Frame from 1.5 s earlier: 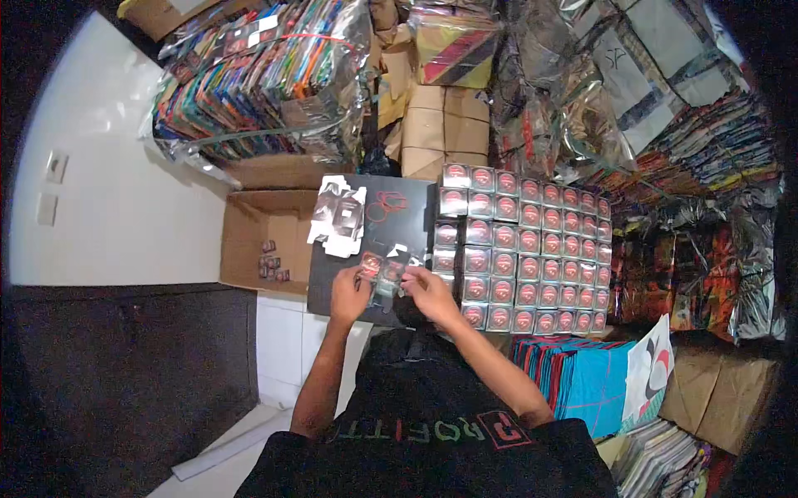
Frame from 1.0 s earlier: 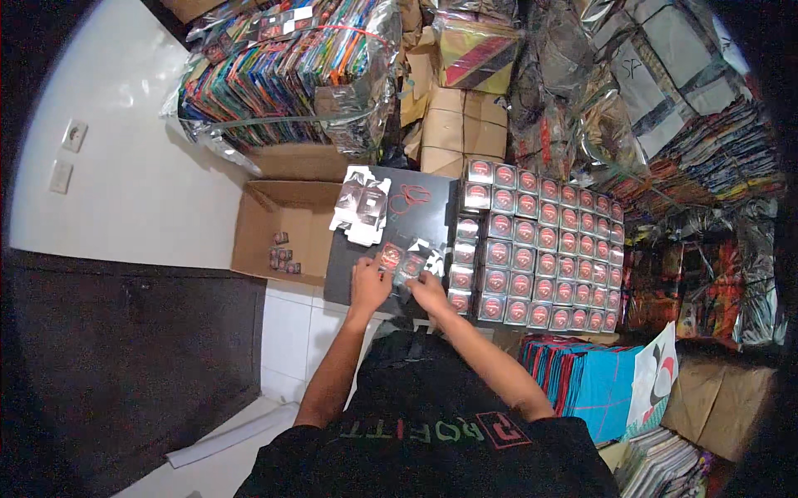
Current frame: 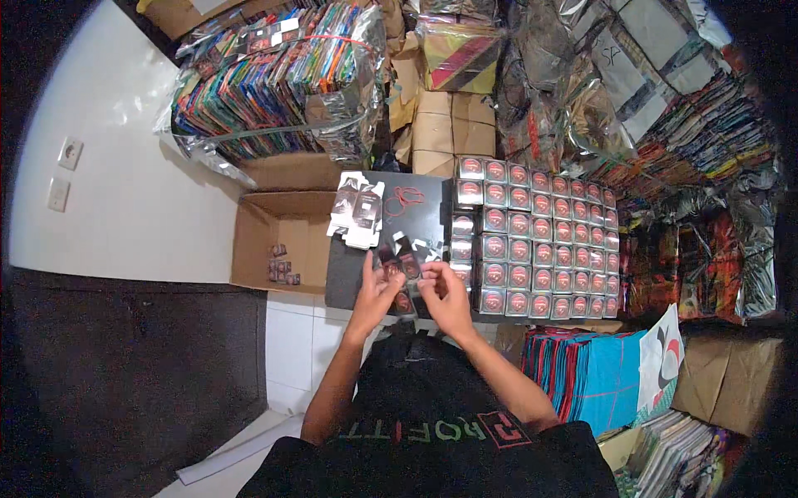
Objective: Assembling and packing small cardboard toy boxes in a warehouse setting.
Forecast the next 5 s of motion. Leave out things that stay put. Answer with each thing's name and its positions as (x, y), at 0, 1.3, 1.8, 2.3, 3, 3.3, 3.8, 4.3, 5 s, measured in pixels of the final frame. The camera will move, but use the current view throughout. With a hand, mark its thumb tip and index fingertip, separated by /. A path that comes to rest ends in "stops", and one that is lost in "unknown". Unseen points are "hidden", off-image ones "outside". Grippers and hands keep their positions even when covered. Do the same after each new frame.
black and red printed cardboard toy box blank: (401, 274) (448, 265) (454, 281) (458, 289) (455, 283) (467, 294) (469, 313) (456, 285) (447, 293)
left hand: (399, 275)/(372, 253) (436, 251)/(427, 227) (462, 281)/(452, 260) (461, 286)/(460, 272) (466, 309)/(456, 262) (476, 325)/(469, 254) (472, 339)/(482, 273) (404, 271)/(405, 241) (439, 293)/(437, 275)
right hand: (420, 284)/(424, 268) (443, 312)/(463, 266) (478, 285)/(476, 288) (481, 289)/(479, 298) (474, 300)/(480, 271) (485, 300)/(477, 277) (499, 291)/(471, 289) (497, 293)/(485, 282) (494, 308)/(495, 288)

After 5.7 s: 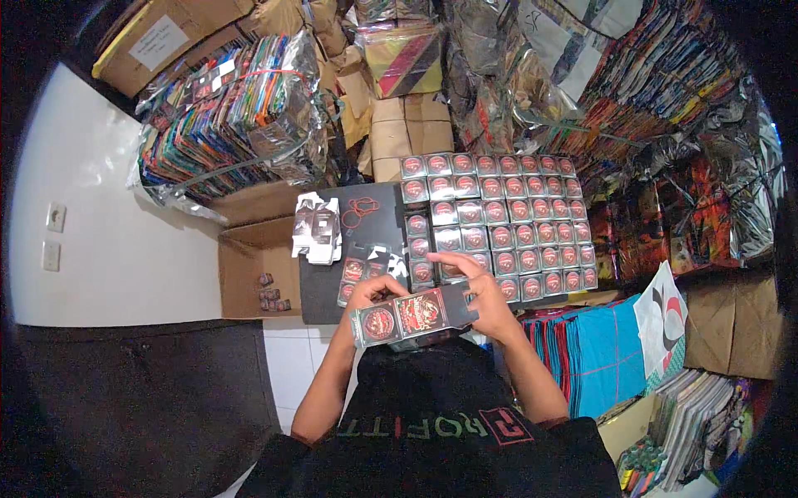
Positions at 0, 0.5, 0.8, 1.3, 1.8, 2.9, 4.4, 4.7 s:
black and red printed cardboard toy box blank: (415, 315) (413, 321) (411, 322) (404, 318) (402, 323) (327, 299) (379, 303) (381, 302)
left hand: (407, 309)/(405, 297) (407, 317)/(404, 302) (404, 322)/(405, 306) (397, 311)/(397, 300) (394, 320)/(392, 308) (313, 290)/(321, 277) (376, 297)/(380, 276) (374, 297)/(378, 277)
right hand: (438, 311)/(429, 295) (433, 310)/(424, 284) (432, 311)/(423, 303) (423, 312)/(418, 267) (419, 316)/(413, 307) (397, 255)/(404, 253) (412, 290)/(409, 285) (415, 283)/(407, 277)

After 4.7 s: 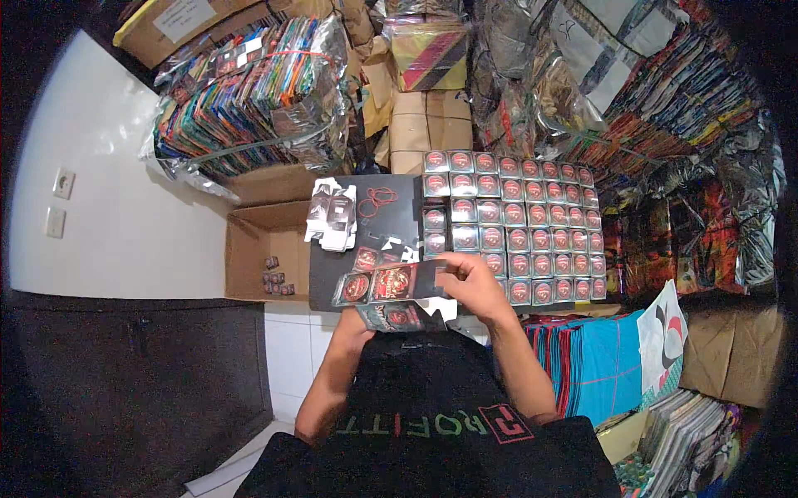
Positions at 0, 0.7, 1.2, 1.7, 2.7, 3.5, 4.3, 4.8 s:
black and red printed cardboard toy box blank: (395, 294) (380, 303) (401, 313) (411, 308) (411, 297) (412, 292) (409, 299) (407, 299)
left hand: (389, 288)/(395, 268) (385, 290)/(390, 275) (404, 301)/(404, 285) (408, 299)/(411, 277) (395, 287)/(397, 269) (400, 300)/(400, 276) stops
right hand: (431, 277)/(423, 271) (429, 275)/(429, 259) (433, 287)/(427, 278) (439, 280)/(434, 259) (432, 284)/(435, 254) (440, 269)/(448, 253) (441, 279)/(437, 249) (447, 292)/(439, 267)

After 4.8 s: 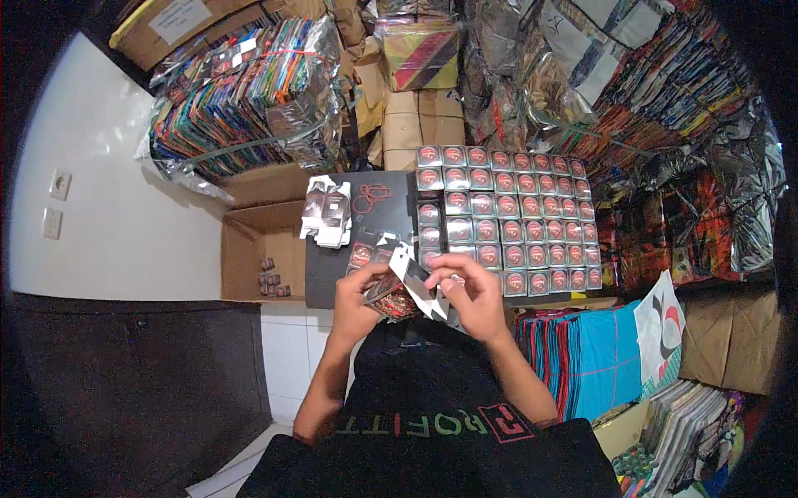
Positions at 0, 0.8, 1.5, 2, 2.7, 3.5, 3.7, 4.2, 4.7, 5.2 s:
black and red printed cardboard toy box blank: (403, 290) (416, 272) (433, 258) (409, 279) (411, 261) (405, 250) (401, 250) (410, 279) (421, 280) (418, 290)
left hand: (395, 293)/(393, 271) (404, 299)/(389, 256) (378, 273)/(399, 264) (370, 269)/(401, 257) (395, 273)/(412, 253) (401, 268)/(407, 264) (400, 270)/(406, 266) (423, 326)/(413, 273) (362, 281)/(397, 285) (381, 296)/(402, 295)
right hand: (443, 281)/(435, 257) (447, 283)/(442, 257) (461, 271)/(461, 247) (436, 289)/(431, 276) (438, 269)/(442, 265) (431, 276)/(442, 274) (430, 277)/(437, 268) (452, 262)/(440, 257) (457, 300)/(460, 286) (459, 312)/(458, 301)

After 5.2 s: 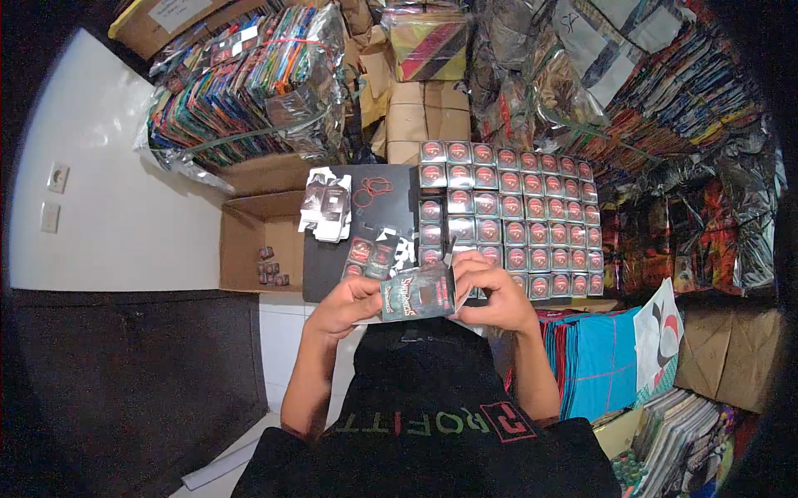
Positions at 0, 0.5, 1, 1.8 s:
left hand: (378, 299)/(400, 297) (387, 306)/(395, 304) (397, 301)/(388, 304) (399, 308)/(394, 303)

